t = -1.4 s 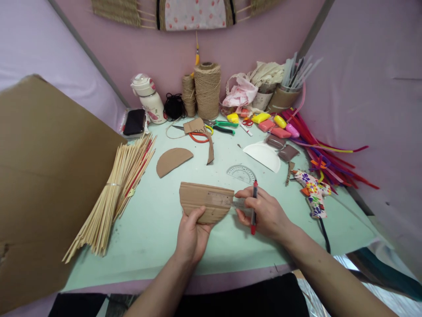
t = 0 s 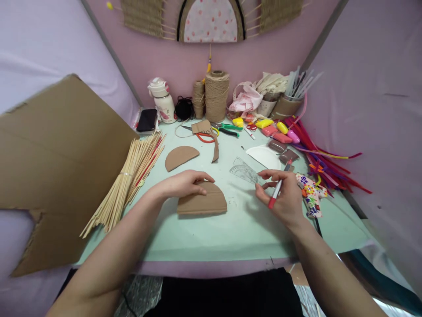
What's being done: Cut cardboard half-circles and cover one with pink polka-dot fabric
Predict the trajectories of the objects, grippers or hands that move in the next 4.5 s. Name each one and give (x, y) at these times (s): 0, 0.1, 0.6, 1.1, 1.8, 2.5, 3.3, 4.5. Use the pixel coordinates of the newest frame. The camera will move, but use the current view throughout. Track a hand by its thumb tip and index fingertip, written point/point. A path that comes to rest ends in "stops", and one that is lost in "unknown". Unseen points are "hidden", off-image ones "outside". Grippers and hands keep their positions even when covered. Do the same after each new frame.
brown cardboard half-circle: (203, 200) (209, 199) (214, 193) stops
clear plastic ruler: (247, 171) (252, 161) (242, 157) (241, 152) (241, 154) (242, 154) (243, 153) (222, 176)
red pen: (280, 184) (275, 179) (255, 154) (259, 152) (256, 162) (262, 158) (261, 158) (246, 187)
left hand: (207, 194)/(213, 183) (213, 189)/(219, 181) (216, 184)/(223, 177) (216, 183)/(223, 174) (199, 167)/(201, 160) (205, 180)/(204, 166) (208, 191)/(208, 180) (207, 163)/(206, 170)
right hand: (257, 185)/(271, 180) (257, 176)/(268, 170) (249, 161)/(250, 154) (248, 156)/(250, 151) (248, 164)/(250, 164) (254, 162)/(255, 158) (252, 165)/(253, 159) (232, 184)/(240, 183)

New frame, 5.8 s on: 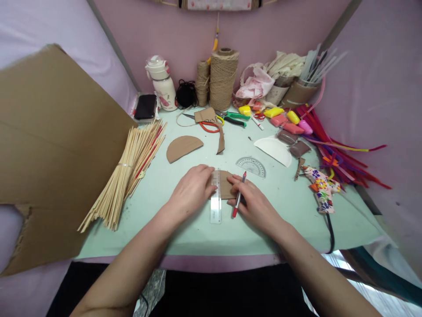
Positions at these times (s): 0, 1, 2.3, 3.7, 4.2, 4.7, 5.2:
red pen: (239, 195) (239, 195) (228, 199) (236, 195) stops
left hand: (214, 186)/(216, 171) (215, 192)/(216, 176) (217, 198)/(217, 174) stops
right hand: (232, 198)/(233, 198) (231, 199)/(234, 197) (221, 201)/(217, 197) (230, 196)/(230, 196) (230, 196)/(230, 197) (230, 196)/(231, 197) (232, 193)/(236, 194)

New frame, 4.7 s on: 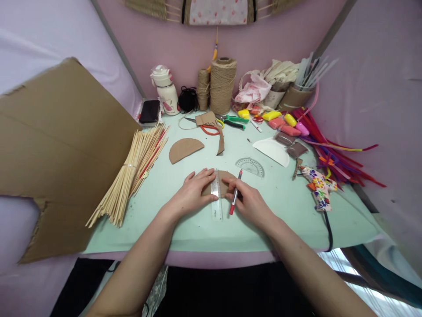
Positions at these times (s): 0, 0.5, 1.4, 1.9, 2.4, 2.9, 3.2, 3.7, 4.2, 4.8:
red pen: (235, 193) (237, 192) (231, 199) (225, 198) (224, 197) (224, 198) (224, 198) (225, 199) (266, 179) (238, 193)
right hand: (229, 194)/(230, 195) (232, 191)/(235, 192) (223, 198)/(222, 197) (221, 193)/(212, 191) (223, 195)/(216, 197) (224, 196)/(218, 200) (223, 195)/(219, 202) (222, 195)/(217, 201) (251, 171)/(250, 171) (226, 194)/(225, 184)

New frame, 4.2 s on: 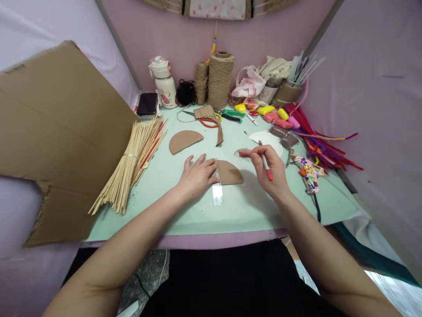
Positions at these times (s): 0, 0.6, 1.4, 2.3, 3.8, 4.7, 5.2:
red pen: (265, 161) (238, 179) (238, 179) (271, 170) (237, 212) (233, 213) (233, 213)
left hand: (219, 178)/(221, 166) (220, 178)/(219, 165) (219, 177)/(218, 163) (220, 177)/(220, 163) (219, 177)/(220, 164) (219, 178)/(220, 163) (210, 162)/(214, 147)
right hand: (251, 155)/(250, 156) (226, 180)/(225, 171) (226, 181)/(225, 171) (257, 164)/(260, 158) (227, 206)/(221, 196) stops

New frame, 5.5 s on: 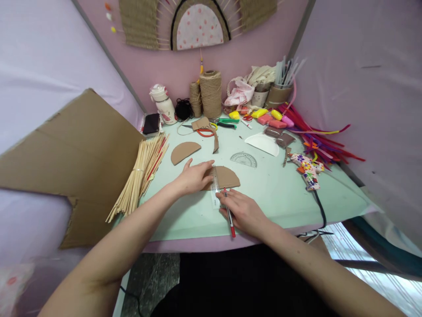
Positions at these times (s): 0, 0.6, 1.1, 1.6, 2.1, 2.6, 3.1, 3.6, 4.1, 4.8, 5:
red pen: (229, 214) (236, 209) (233, 163) (229, 163) (229, 164) (228, 164) (229, 164) (229, 167) (233, 180) (229, 198) (231, 199)
left hand: (212, 176)/(214, 163) (216, 183)/(217, 174) (215, 183)/(216, 174) (215, 183)/(217, 173) (215, 183)/(218, 173) (216, 183)/(217, 173) (215, 183)/(217, 172) (216, 183)/(217, 171) (216, 183)/(217, 171) (212, 180)/(211, 167) (203, 175)/(205, 168)
right hand: (223, 207)/(216, 201) (224, 201)/(217, 194) (223, 161)/(223, 167) (219, 162)/(220, 168) (218, 162)/(219, 168) (219, 163)/(219, 169) (219, 163)/(220, 170) (219, 166)/(220, 173) (222, 178)/(223, 184) (214, 206)/(221, 198) (225, 203)/(224, 200)

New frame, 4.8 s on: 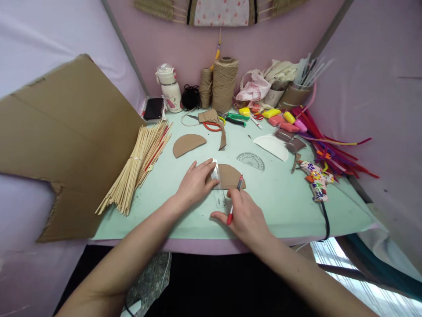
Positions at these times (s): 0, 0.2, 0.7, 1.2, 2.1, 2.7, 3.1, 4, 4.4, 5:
brown cardboard half-circle: (224, 177) (224, 177) (224, 177) (226, 174) (225, 160) (224, 160) (224, 159) (221, 157) (221, 158) (219, 164)
clear plastic ruler: (218, 184) (218, 185) (253, 155) (242, 143) (243, 142) (243, 144) (246, 147) (247, 147) (247, 149) (245, 150)
red pen: (235, 201) (236, 202) (282, 168) (256, 157) (261, 156) (257, 159) (270, 148) stops
left hand: (217, 179)/(218, 164) (209, 172)/(212, 166) (211, 178)/(206, 159) (218, 185)/(222, 156) (213, 160)/(205, 151) (209, 158)/(201, 148) (209, 159)/(201, 150) (206, 160)/(199, 149) (207, 160)/(199, 150) (206, 162)/(199, 153)
right hand: (217, 207)/(226, 200) (229, 205)/(228, 202) (267, 176)/(270, 169) (243, 161)/(249, 158) (243, 162)/(252, 159) (244, 161)/(250, 159) (256, 145)/(263, 149) (259, 147)/(260, 147) (260, 146)/(261, 146) (256, 151)/(259, 149)

